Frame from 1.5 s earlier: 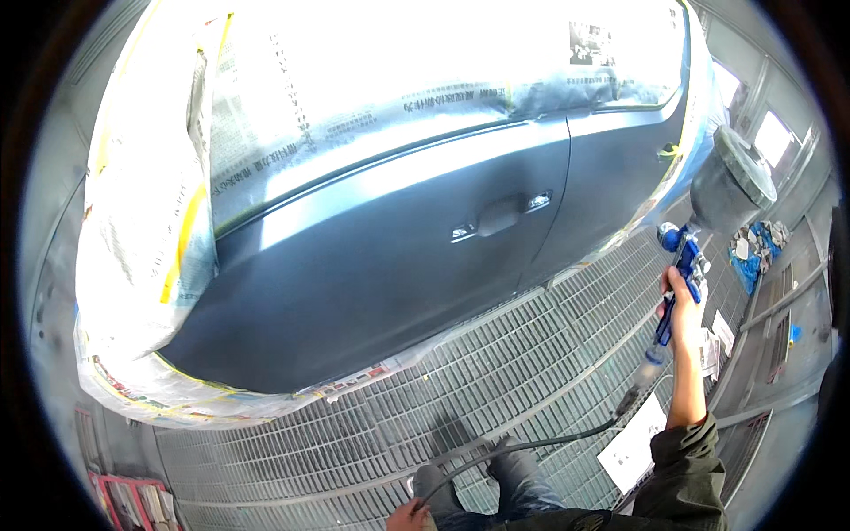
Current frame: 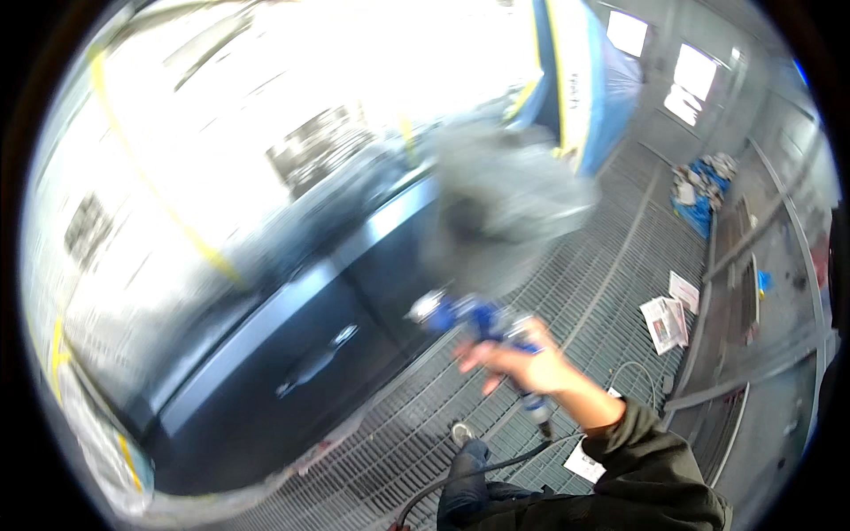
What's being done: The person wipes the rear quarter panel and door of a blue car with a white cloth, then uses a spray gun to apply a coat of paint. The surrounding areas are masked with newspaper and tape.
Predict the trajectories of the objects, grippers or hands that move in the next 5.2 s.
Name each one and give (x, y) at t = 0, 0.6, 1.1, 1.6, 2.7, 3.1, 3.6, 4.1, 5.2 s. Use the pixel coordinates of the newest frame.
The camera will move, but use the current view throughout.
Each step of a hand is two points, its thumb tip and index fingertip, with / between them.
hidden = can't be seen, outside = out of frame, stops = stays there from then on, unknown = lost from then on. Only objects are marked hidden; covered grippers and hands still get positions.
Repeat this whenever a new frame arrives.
blue spray gun with grey cup: (489, 299) (554, 224) (634, 185) (521, 315) (525, 330) (561, 283) (557, 295) (512, 326) (500, 326)
grey air hose: (471, 471) (506, 429) (553, 365) (513, 446) (505, 416) (515, 394) (511, 392) (500, 416) (497, 412)
white wiping cloth: hidden hidden hidden (511, 511) (500, 467) (506, 443) hidden hidden hidden
left hand: (403, 527)/(402, 521) (444, 489)/(435, 487) (531, 443)/(522, 442) (490, 509)/(480, 511) (488, 461)/(482, 464) (496, 437)/(490, 437) (491, 436)/(485, 436) (480, 455)/(474, 456) (481, 449)/(474, 450)
right hand: (479, 350)/(463, 335) (552, 260)/(543, 260) (625, 209)/(621, 209) (524, 357)/(512, 357) (526, 355)/(519, 353) (557, 306)/(552, 304) (547, 321)/(546, 314) (512, 351)/(507, 349) (500, 348)/(496, 347)

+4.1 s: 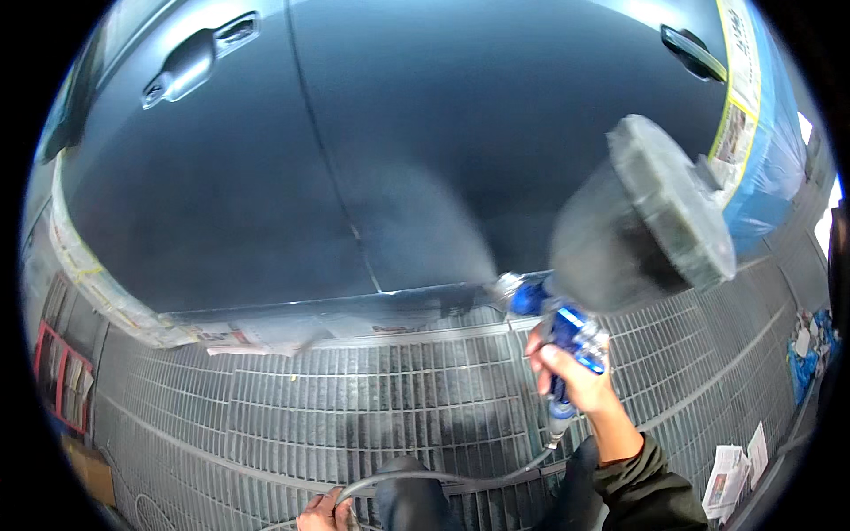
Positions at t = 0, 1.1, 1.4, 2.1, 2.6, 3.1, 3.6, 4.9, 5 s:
blue spray gun with grey cup: (578, 292) (551, 307) (684, 305) (451, 355) (597, 353) (636, 363) (647, 358) (646, 343) (623, 345)
grey air hose: (438, 477) (444, 467) (489, 441) (418, 482) (482, 460) (512, 430) (545, 417) (538, 397) (512, 412)
left hand: (346, 503)/(339, 496) (364, 498)/(354, 489) (409, 485)/(401, 478) (370, 520)/(361, 512) (434, 499)/(425, 490) (468, 475)/(459, 469) (505, 460)/(493, 452) (485, 431)/(480, 422) (461, 445)/(455, 437)
right hand: (546, 351)/(536, 345) (527, 351)/(520, 349) (655, 327)/(652, 324) (441, 388)/(437, 379) (570, 374)/(569, 372) (609, 371)/(612, 359) (623, 363)/(625, 354) (623, 350)/(627, 338) (603, 355)/(605, 339)

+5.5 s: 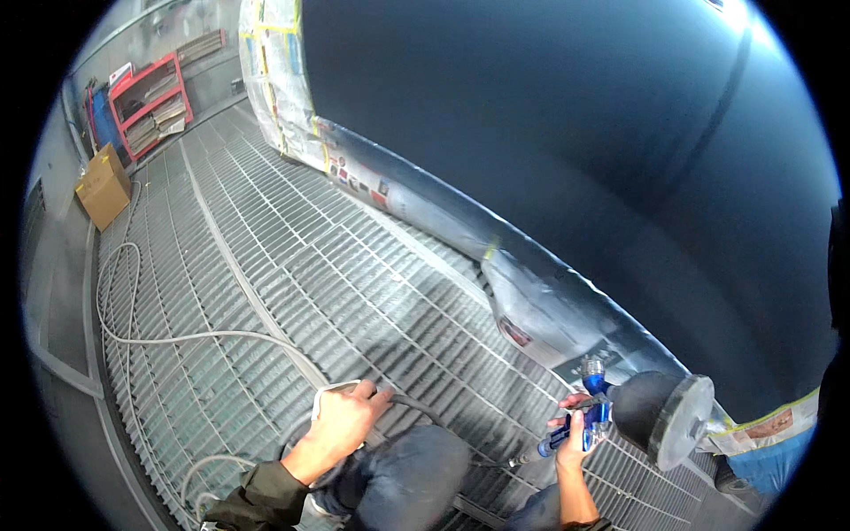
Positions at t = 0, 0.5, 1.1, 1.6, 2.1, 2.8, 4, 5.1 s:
blue spray gun with grey cup: (614, 409) (415, 237) (349, 171) (346, 173) (511, 326) (567, 402) (600, 425) (629, 444)
grey air hose: (292, 352) (257, 328) (264, 318) (268, 317) (306, 354) (368, 373) (377, 383) (370, 368)
white wiping cloth: (320, 402) (214, 363) hidden hidden hidden hidden hidden hidden
left hand: (384, 412)/(389, 396) (224, 344)/(221, 335) (200, 357)/(201, 350) (201, 351)/(200, 346) (230, 351)/(233, 345) (291, 351)/(302, 342) (286, 357)/(291, 351) (261, 300)/(261, 291)
right hand: (577, 413)/(582, 400) (388, 253)/(393, 245) (334, 189)/(336, 184) (330, 191)/(332, 187) (474, 329)/(478, 328) (531, 394)/(537, 390) (568, 416)/(571, 411) (592, 431)/(596, 402)

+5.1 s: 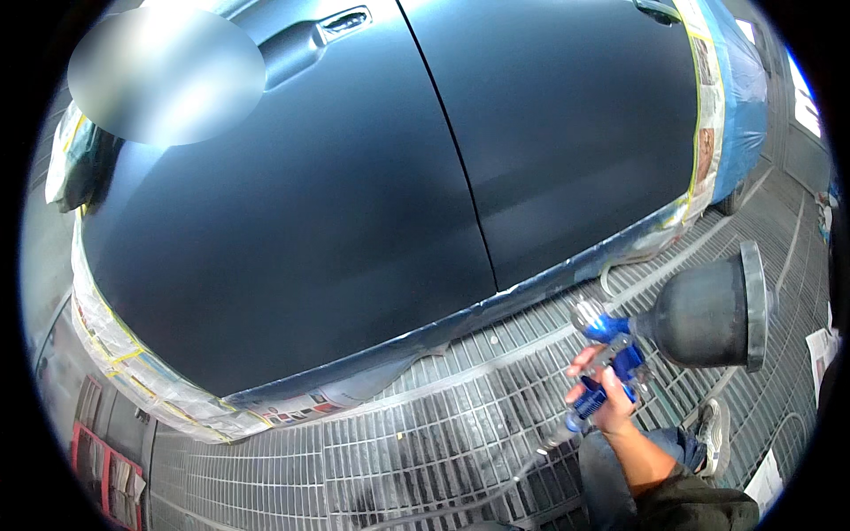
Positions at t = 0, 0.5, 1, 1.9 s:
blue spray gun with grey cup: (637, 339) (691, 344) (629, 311) hidden
grey air hose: (458, 507) (468, 491) (432, 502) hidden
left hand: outside outside/(386, 521) outside unknown
right hand: (608, 369)/(588, 353) (664, 364)/(658, 354) (598, 350)/(584, 338) unknown

